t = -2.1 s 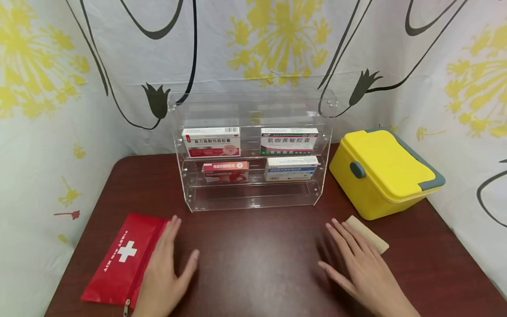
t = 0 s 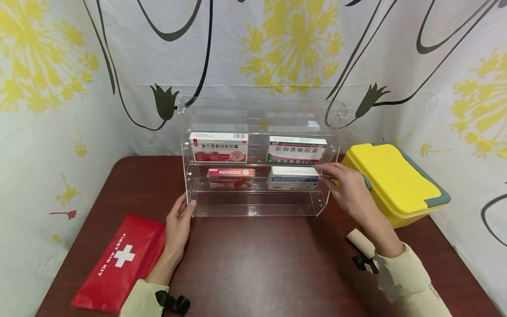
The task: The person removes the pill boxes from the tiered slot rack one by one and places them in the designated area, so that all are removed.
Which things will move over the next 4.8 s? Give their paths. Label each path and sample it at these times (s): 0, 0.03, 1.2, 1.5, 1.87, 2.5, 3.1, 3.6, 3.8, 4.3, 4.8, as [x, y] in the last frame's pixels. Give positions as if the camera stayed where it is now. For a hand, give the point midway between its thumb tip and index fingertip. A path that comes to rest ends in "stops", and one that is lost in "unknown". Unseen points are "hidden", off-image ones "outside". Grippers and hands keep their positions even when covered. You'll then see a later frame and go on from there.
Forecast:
blue and white pill box: [293, 179] [293, 179] [296, 171] [298, 170] [303, 163] [307, 163] [304, 177] [302, 190] [301, 194] [301, 203] [300, 214]
right hand: [323, 173] [323, 173] [328, 167] [330, 164] [337, 159] [343, 157] [338, 168] [333, 180] [332, 183] [331, 192] [330, 201]

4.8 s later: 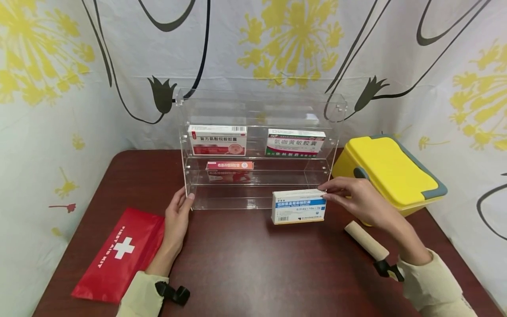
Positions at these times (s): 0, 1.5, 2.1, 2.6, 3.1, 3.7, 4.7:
blue and white pill box: [299, 207] [296, 222] [294, 224] stops
right hand: [328, 194] [321, 208] [319, 210] [316, 212] stops

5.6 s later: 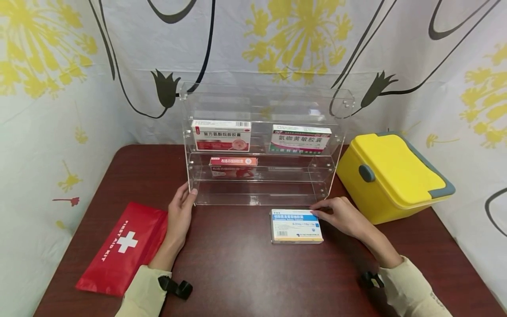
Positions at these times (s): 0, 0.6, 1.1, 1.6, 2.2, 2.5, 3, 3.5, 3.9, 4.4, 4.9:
right hand: [316, 212] [319, 211] [319, 201] [303, 179] [281, 165] [271, 162] [260, 161] [255, 164] stops

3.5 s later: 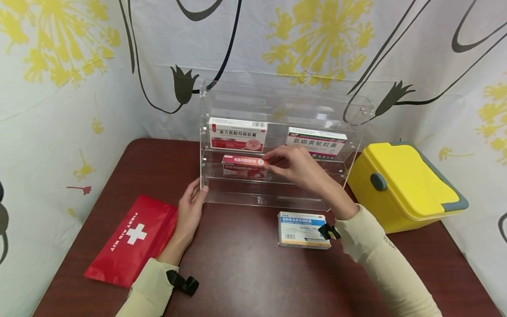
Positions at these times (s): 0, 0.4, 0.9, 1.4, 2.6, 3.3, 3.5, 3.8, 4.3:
small red pill box: [245, 166] [244, 166] [245, 166] [244, 166] [244, 161] [244, 153] [243, 150] [240, 155] [237, 167]
right hand: [269, 165] [268, 164] [268, 164] [269, 164] [271, 157] [272, 148] [273, 146] [270, 150] [266, 162]

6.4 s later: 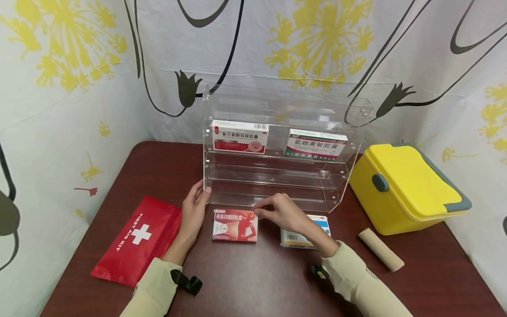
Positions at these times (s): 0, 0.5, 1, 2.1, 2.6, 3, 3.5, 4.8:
right hand: [258, 212] [257, 213] [256, 213] [258, 213] [299, 194] [337, 167] [352, 145] [343, 139]

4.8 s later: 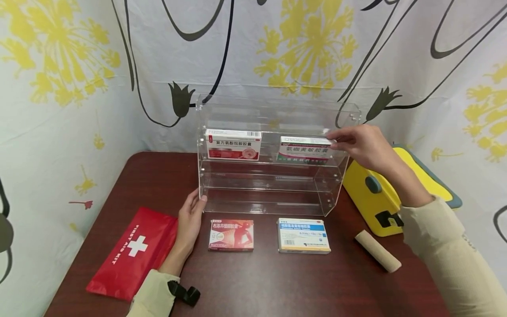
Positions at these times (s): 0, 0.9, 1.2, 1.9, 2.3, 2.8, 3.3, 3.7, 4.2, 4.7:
white, green and pink pill box: [306, 151] [317, 130] [319, 128] [320, 146] [315, 174] [316, 211] [314, 253] [315, 275] [314, 287] [313, 286]
right hand: [334, 143] [353, 123] [357, 120] [358, 139] [353, 166] [349, 203] [346, 240] [343, 259] [338, 269] [336, 269]

